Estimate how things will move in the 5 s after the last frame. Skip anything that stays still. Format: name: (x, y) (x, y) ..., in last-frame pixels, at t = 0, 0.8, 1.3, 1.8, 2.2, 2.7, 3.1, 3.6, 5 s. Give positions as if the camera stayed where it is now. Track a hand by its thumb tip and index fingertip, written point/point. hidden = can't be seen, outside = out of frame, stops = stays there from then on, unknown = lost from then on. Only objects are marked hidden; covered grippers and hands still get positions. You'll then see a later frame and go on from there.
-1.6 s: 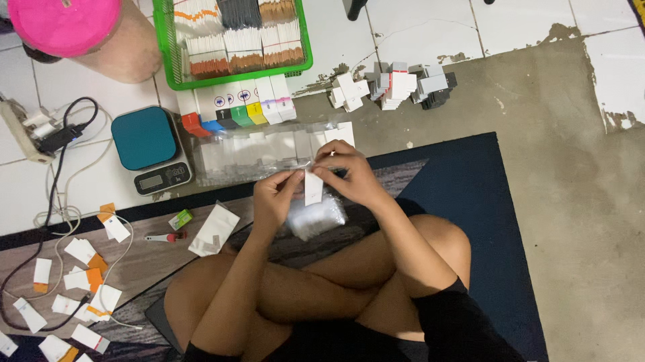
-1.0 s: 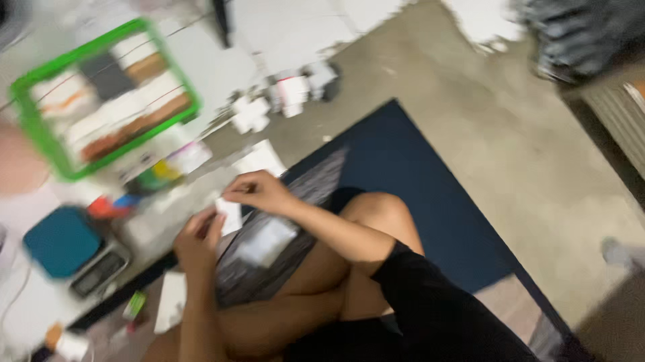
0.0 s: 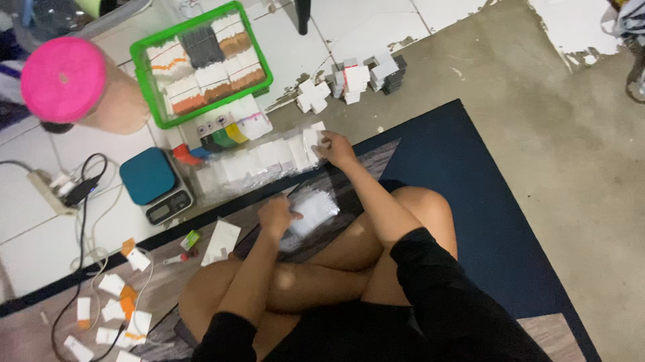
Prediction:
clear plastic sleeve: hidden (286, 189) (281, 172) (278, 169) (281, 158) (273, 161) (254, 159) (247, 161) (291, 164)
white card tag: hidden hidden hidden hidden hidden hidden (303, 94) (303, 96) (301, 142)
left hand: (301, 218)/(289, 213) (286, 195)/(279, 193) (261, 172)/(267, 170) (263, 170)/(268, 172) (271, 164)/(271, 161) (254, 159)/(260, 157) (251, 155)/(249, 156) (246, 156)/(244, 156) (290, 172)/(286, 170)
right hand: (317, 145)/(322, 132) (295, 181)/(293, 181) (300, 155)/(299, 161) (292, 159)/(292, 156) (297, 148)/(297, 149) (282, 150)/(279, 142) (309, 93)/(312, 84) (306, 100)/(311, 90) (300, 147)/(304, 144)

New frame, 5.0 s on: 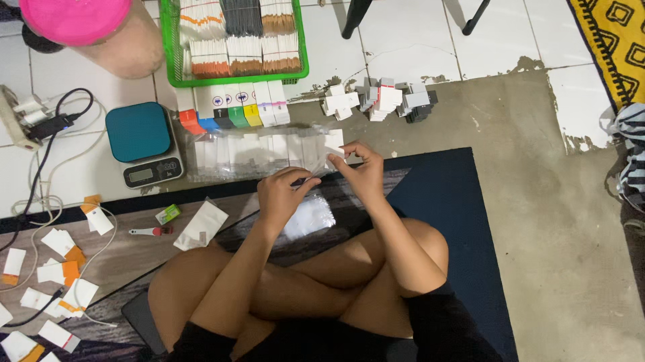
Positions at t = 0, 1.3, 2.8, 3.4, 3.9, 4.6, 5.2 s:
clear plastic sleeve: (321, 171) (299, 190) (328, 151) (330, 152) hidden hidden hidden
white card tag: (335, 151) (298, 192) (328, 151) (330, 152) hidden hidden hidden
clear plastic sleeve: hidden hidden hidden (309, 194) (329, 158) (307, 164) (307, 178)
left hand: (315, 179)/(311, 176) (300, 166)/(299, 164) (288, 213)/(285, 212) (304, 205)/(298, 201) (323, 225)/(310, 199) (290, 161)/(289, 156) (300, 173)/(303, 184)
right hand: (331, 156)/(337, 154) (313, 164)/(310, 169) (332, 157)/(331, 153) (315, 187)/(315, 181) (338, 156)/(338, 157) (323, 163)/(320, 152) (313, 168)/(313, 177)

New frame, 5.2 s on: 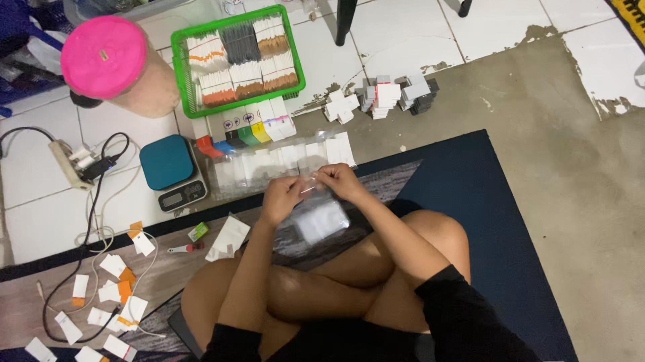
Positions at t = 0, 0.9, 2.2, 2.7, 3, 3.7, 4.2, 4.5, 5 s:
clear plastic sleeve: (309, 185) (289, 165) (270, 166) (282, 170) (285, 169) (288, 170) (297, 173) (301, 176) (305, 175)
white card tag: hidden (326, 103) (336, 118) (376, 143) (381, 142) (372, 140) (341, 123) (310, 147) (315, 150)
left hand: (302, 181)/(307, 191) (289, 159)/(294, 157) (270, 157)/(275, 156) (282, 160)/(284, 160) (284, 161)/(286, 161) (287, 161)/(289, 162) (297, 166)/(298, 165) (300, 169)/(304, 168) (303, 169)/(303, 165)
right hand: (313, 174)/(315, 183) (337, 118)/(332, 115) (344, 118)/(343, 114) (385, 147)/(386, 139) (393, 146)/(395, 140) (383, 145)/(383, 139) (340, 134)/(343, 134) (309, 149)/(312, 143) (314, 159)/(316, 157)

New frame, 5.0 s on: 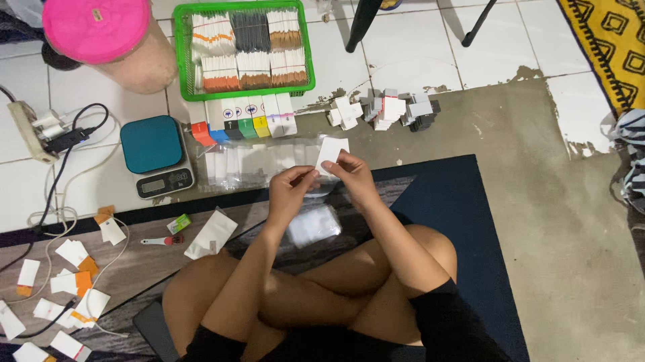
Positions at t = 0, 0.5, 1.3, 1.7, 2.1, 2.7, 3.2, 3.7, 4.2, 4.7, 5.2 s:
clear plastic sleeve: (321, 181) (325, 180) (335, 183) (348, 148) (339, 162) (344, 159) hidden hidden hidden hidden hidden
white card tag: (331, 156) (328, 175) (335, 183) (348, 148) (339, 162) (344, 159) hidden hidden hidden hidden hidden
clear plastic sleeve: hidden hidden hidden hidden hidden (316, 204) (316, 193) (310, 174) (312, 169) (307, 170) (303, 168)
left hand: (317, 174)/(317, 170) (312, 172)/(310, 168) (314, 178)/(313, 180) (300, 166)/(288, 159) (313, 229)/(301, 219) (318, 198)/(315, 199) (311, 186)/(323, 191) (301, 174)/(299, 174) (297, 166)/(294, 163) (303, 162)/(301, 160) (298, 160)/(294, 159)
right hand: (326, 164)/(328, 163) (327, 165)/(329, 156) (328, 174)/(340, 181) (345, 153)/(350, 150) (343, 158)/(350, 148) (322, 185)/(321, 171) (327, 175)/(322, 166) (325, 172)/(325, 173) (331, 164)/(327, 165) (349, 124)/(353, 117) (349, 119)/(357, 113)

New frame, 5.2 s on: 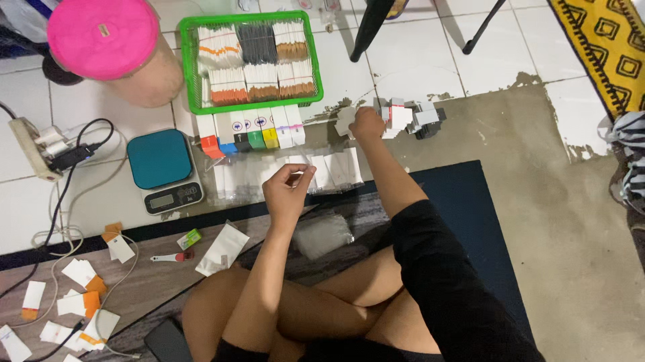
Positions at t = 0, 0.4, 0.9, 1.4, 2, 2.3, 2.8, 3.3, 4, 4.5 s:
clear plastic sleeve: (317, 178) (322, 178) (344, 197) (336, 195) (335, 198) (338, 193) (325, 199) (325, 185) (371, 155) (358, 167)
white card tag: (351, 122) (355, 134) (366, 167) (353, 177) (344, 181) (342, 184) (326, 199) (326, 185) (371, 155) (359, 167)
left hand: (312, 170)/(308, 169) (316, 174)/(313, 169) (348, 197)/(342, 194) (339, 191)/(333, 189) (337, 190)/(334, 186) (335, 189)/(332, 185) (319, 181)/(317, 178) (322, 182)/(317, 181) (316, 181)/(310, 176) outside
right hand: (355, 126)/(362, 120) (350, 141)/(361, 144) (356, 170)/(361, 164) (345, 179)/(350, 174) (338, 184)/(345, 181) (346, 172)/(348, 163) (335, 187)/(336, 162) (331, 186)/(332, 180) (372, 154)/(375, 150) (364, 171)/(367, 164)

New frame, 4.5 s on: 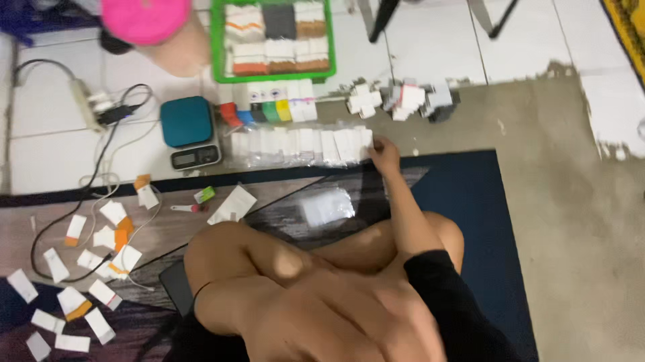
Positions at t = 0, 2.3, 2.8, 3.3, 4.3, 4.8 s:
clear plastic sleeve: hidden hidden hidden (330, 198) (320, 189) (304, 179)
right hand: (370, 146)/(374, 140) (380, 171)/(377, 165) (336, 204)/(338, 193) (336, 186)/(335, 184) (329, 181)/(328, 181) (312, 187)/(314, 169)

